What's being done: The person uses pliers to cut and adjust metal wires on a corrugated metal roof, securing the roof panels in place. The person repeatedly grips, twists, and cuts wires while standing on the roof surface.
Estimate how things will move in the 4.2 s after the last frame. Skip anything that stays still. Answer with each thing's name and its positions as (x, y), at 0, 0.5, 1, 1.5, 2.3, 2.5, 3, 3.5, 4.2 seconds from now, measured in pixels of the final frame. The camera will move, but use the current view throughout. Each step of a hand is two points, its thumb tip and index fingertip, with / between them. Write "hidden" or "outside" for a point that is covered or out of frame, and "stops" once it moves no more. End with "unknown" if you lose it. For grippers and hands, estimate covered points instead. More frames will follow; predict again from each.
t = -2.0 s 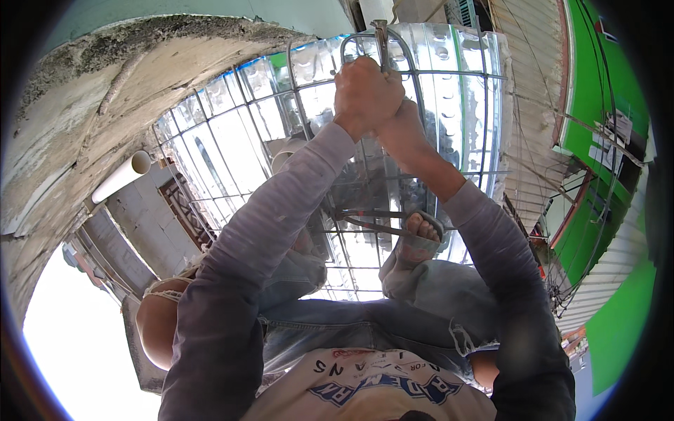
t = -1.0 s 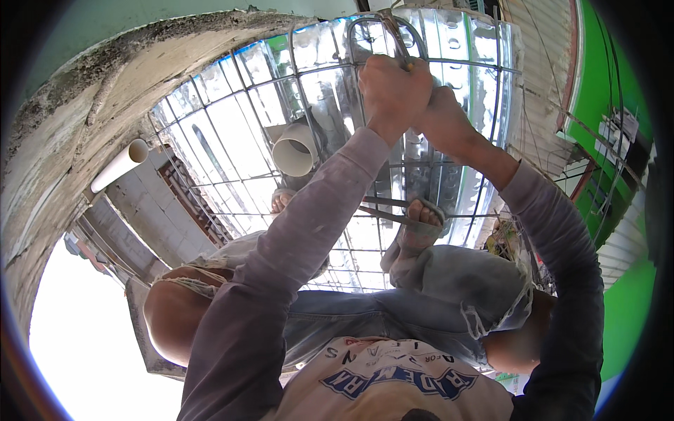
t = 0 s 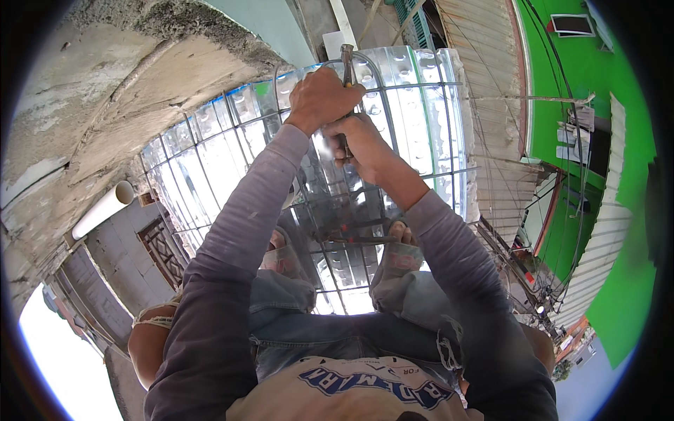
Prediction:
pincers with black and yellow handles: (348, 76) (343, 76) (341, 83) (338, 58) (278, 113) (336, 69) (368, 66) (349, 14) (357, 19)
left hand: (358, 93)/(334, 98) (361, 93)/(321, 100) (332, 86)/(328, 98) (311, 66)/(320, 67) (298, 73)/(307, 89) (282, 30)/(301, 56) (348, 73)/(349, 73) (337, 16)/(337, 30) (351, 26)/(350, 36)
right hand: (325, 129)/(335, 136) (315, 111)/(306, 117) (326, 108)/(332, 127) (316, 104)/(338, 114) (310, 140)/(314, 107) (335, 96)/(343, 91) (385, 7)/(364, 19) outside outside

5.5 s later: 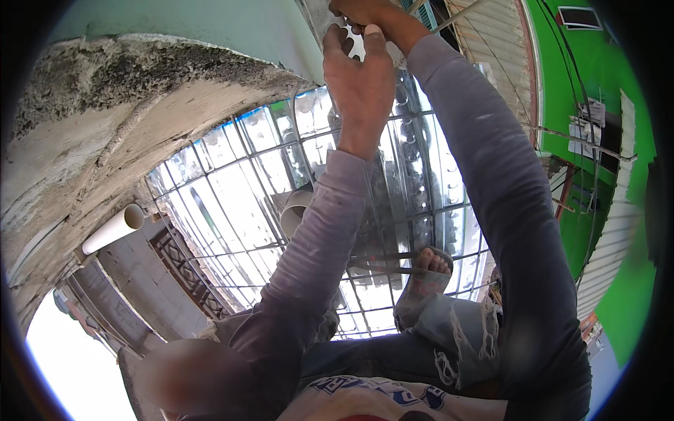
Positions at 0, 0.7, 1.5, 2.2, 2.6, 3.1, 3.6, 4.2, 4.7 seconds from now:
pincers with black and yellow handles: (353, 25) (374, 44) (380, 43) (384, 43) (367, 37) (390, 42) (401, 43) (378, 43) (375, 56)
pincers with red-banded handles: (383, 263) (383, 263) (371, 262) (466, 132) (438, 76) (432, 71) (459, 75) (444, 72) (439, 73)
left hand: (373, 30)/(340, 27) outside outside outside outside outside outside outside outside
right hand: outside/(345, 6) outside (395, 264)/(396, 256) (498, 156)/(482, 128) (501, 80)/(457, 58) (475, 58)/(475, 48) (492, 79)/(488, 61) (483, 70)/(483, 60) (472, 69)/(483, 67)

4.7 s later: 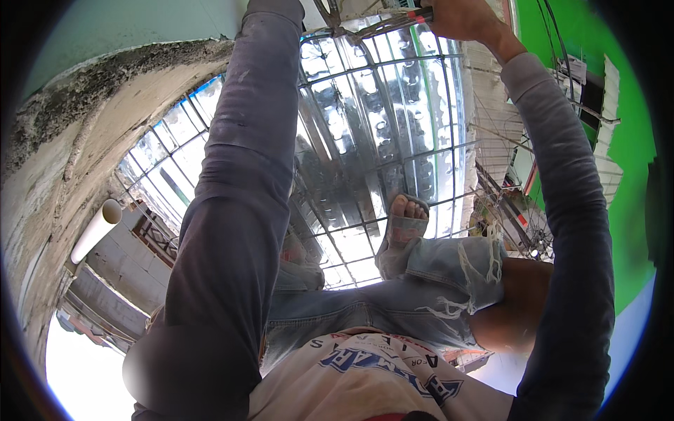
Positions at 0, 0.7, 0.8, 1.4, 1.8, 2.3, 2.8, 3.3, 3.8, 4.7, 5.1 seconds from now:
pincers with black and yellow handles: (329, 13) outside outside outside (342, 3) outside (334, 10) outside outside outside outside
right hand: (434, 19)/(446, 16) (448, 26)/(439, 15) (448, 25)/(436, 13) (457, 17)/(448, 10) (460, 18)/(432, 9) (455, 28)/(458, 24) (449, 33)/(454, 30) (452, 31)/(450, 23) (444, 28)/(445, 20) stops

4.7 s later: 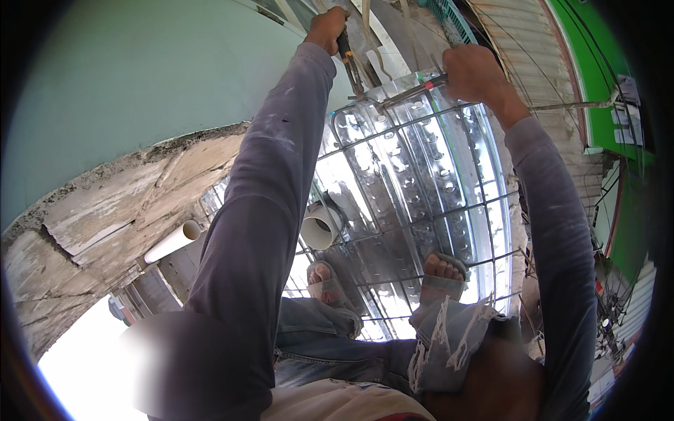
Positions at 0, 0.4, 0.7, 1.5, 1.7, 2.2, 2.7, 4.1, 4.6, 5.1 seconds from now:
pincers with black and yellow handles: (351, 59) (326, 61) (330, 65) (348, 62) (343, 61) (337, 68) (342, 73) (345, 75) (345, 72) (346, 70)
left hand: (343, 10)/(343, 19) (333, 4)/(331, 14) (327, 5)/(326, 16) (342, 4)/(343, 15) (326, 5)/(329, 13) (307, 13)/(314, 14) (313, 15)/(316, 15) (317, 36)/(316, 44) (319, 30)/(317, 36) (314, 28)/(313, 34)

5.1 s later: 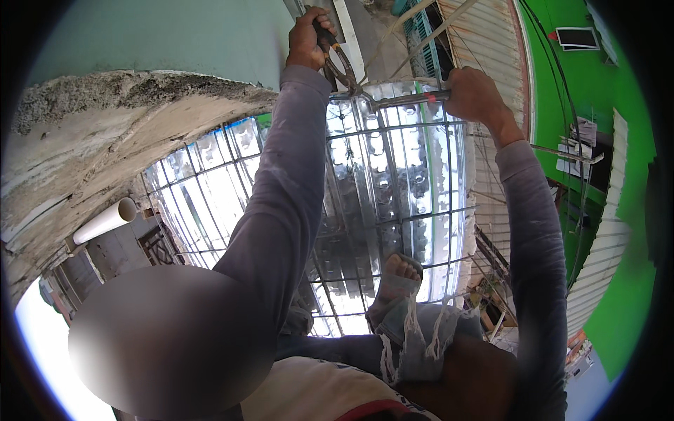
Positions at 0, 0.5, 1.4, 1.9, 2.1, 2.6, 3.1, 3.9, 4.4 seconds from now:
pincers with black and yellow handles: (337, 59) (339, 58) (338, 62) (336, 76) (333, 61) (347, 50) (418, 82) (331, 276) (398, 299)
pincers with red-banded handles: (414, 100) (411, 102) (407, 98) (407, 98) (406, 98) (410, 102) (413, 105) (507, 171) (498, 210)
left hand: (321, 9)/(318, 15) (322, 3)/(323, 6) outside/(332, 1) outside/(316, 3) outside/(320, 5) outside (448, 20)/(430, 39) (300, 93)/(373, 167) (487, 207)/(476, 223)
right hand: (454, 99)/(458, 92) (452, 102)/(450, 97) (447, 95)/(440, 87) (439, 93)/(447, 88) (444, 92)/(441, 86) (456, 106)/(436, 87) (461, 116)/(452, 109) (496, 192)/(483, 177) (483, 211)/(470, 170)

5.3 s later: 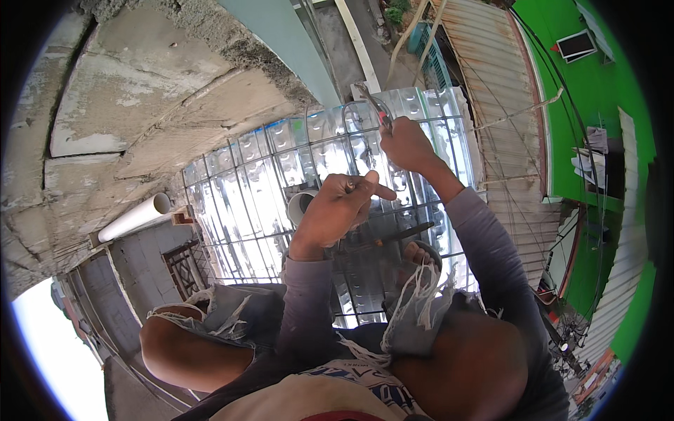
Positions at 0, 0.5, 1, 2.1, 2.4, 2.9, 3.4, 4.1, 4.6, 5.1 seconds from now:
pincers with black and yellow handles: (356, 244) (345, 242) (396, 244) (350, 193) (395, 166) (420, 142) (417, 176) (410, 189) (419, 196) (430, 161)
pincers with red-banded handles: (379, 113) (405, 141) (459, 144) (388, 205) (391, 211) (395, 221) stops
left hand: (381, 173)/(392, 198) (339, 156)/(360, 183) (387, 185)/(401, 199) (307, 137)/(339, 153) (376, 78)/(395, 115) (452, 78)/(437, 113) (439, 136)/(429, 164) (421, 190)/(409, 193) (423, 159)/(414, 155) (446, 170)/(442, 174)
right hand: (389, 131)/(397, 136) (403, 163)/(414, 176) (417, 156)/(411, 172) (409, 233)/(420, 228) (414, 231)/(422, 227) (412, 233)/(420, 226) (395, 215)/(404, 204) (422, 223)/(435, 195) (444, 218)/(447, 208) (424, 192)/(419, 213)

